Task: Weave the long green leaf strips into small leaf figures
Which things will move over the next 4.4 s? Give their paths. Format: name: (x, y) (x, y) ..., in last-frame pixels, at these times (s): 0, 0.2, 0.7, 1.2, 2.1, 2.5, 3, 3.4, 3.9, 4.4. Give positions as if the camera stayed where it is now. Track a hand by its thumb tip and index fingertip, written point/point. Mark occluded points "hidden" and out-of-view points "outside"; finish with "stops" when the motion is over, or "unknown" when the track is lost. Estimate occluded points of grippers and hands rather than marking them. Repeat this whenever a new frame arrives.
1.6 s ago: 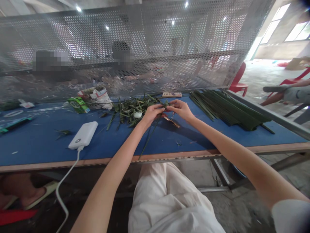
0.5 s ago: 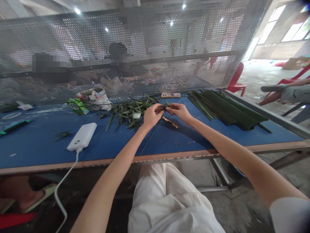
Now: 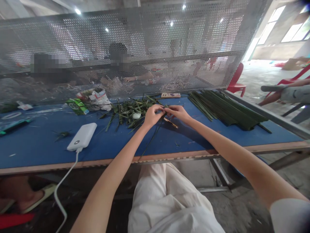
woven green leaf figure with long stem: (164, 111) (164, 110) (164, 113) (165, 115) (164, 119) (164, 119) (166, 114) (173, 111) (159, 103) (156, 103)
slim orange craft knife: (170, 122) (170, 122) (170, 122) (170, 122) (170, 122) (170, 122) (170, 122) (170, 122) (169, 122) (168, 108)
left hand: (165, 112)/(165, 112) (165, 112)/(164, 113) (165, 112)/(164, 112) (167, 111)/(162, 116) (167, 116)/(163, 121) (167, 116)/(163, 120) (164, 109)/(162, 113) (171, 114)/(171, 111) (158, 104)/(157, 105) (154, 104)/(153, 105)
right hand: (165, 110)/(166, 113) (165, 109)/(167, 114) (165, 110)/(171, 115) (165, 108)/(169, 115) (164, 112)/(169, 118) (164, 112)/(169, 118) (167, 107)/(167, 114) (165, 113)/(167, 116) (164, 121)/(171, 122) (169, 106)/(166, 113)

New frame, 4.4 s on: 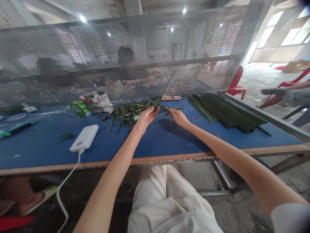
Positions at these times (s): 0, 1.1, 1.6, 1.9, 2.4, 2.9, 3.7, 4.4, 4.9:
woven green leaf figure with long stem: (156, 105) (160, 108) (159, 107) (160, 106) (160, 104) (158, 106) (164, 110) (166, 108) (166, 108)
slim orange craft knife: (169, 111) (169, 114) (169, 113) (169, 113) (168, 113) (167, 115) (168, 127) stops
left hand: (155, 106)/(153, 107) (159, 108)/(158, 106) (158, 108)/(157, 107) (158, 108)/(157, 106) (158, 107)/(159, 107) (156, 106)/(155, 105) (164, 107)/(163, 110) (163, 106)/(163, 108) (166, 107)/(164, 107)
right hand: (170, 109)/(167, 115) (166, 114)/(166, 117) (166, 113)/(165, 115) (165, 113)/(164, 114) (165, 113)/(164, 114) (165, 116)/(165, 118) (166, 114)/(162, 111) (166, 110)/(165, 113) (166, 111)/(166, 113)

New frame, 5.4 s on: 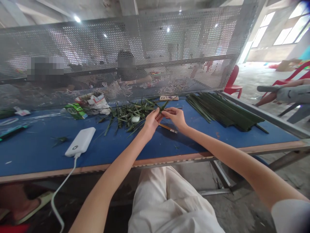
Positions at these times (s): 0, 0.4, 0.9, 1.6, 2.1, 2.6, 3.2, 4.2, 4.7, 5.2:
right hand: (162, 112)/(164, 111) (162, 113)/(161, 112) (162, 112)/(162, 113) (163, 112)/(167, 115) (164, 113)/(168, 116) (164, 114)/(168, 117) (163, 112)/(164, 113) (164, 112)/(163, 111) (164, 114)/(163, 112) (165, 111)/(166, 111)

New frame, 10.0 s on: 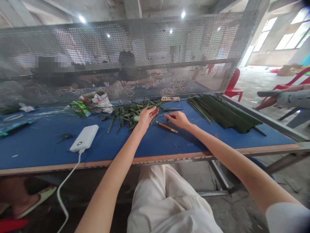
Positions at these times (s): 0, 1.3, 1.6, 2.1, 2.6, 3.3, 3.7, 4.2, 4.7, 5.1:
woven green leaf figure with long stem: (156, 107) (169, 118) (167, 118) (167, 116) (167, 113) (165, 113) (159, 118) (159, 119) (159, 119) (161, 118)
left hand: (157, 107)/(155, 107) (171, 117)/(170, 116) (172, 116)/(172, 117) (172, 118)/(170, 115) (169, 115)/(167, 114) (164, 114)/(165, 115) (163, 113)/(163, 114) (163, 113)/(165, 112) stops
right hand: (165, 113)/(168, 119) (169, 107)/(173, 114) (169, 108)/(172, 113) (169, 107)/(172, 113) (169, 106)/(173, 114) (166, 111)/(167, 115) (166, 117)/(162, 113) (167, 116)/(163, 112) stops

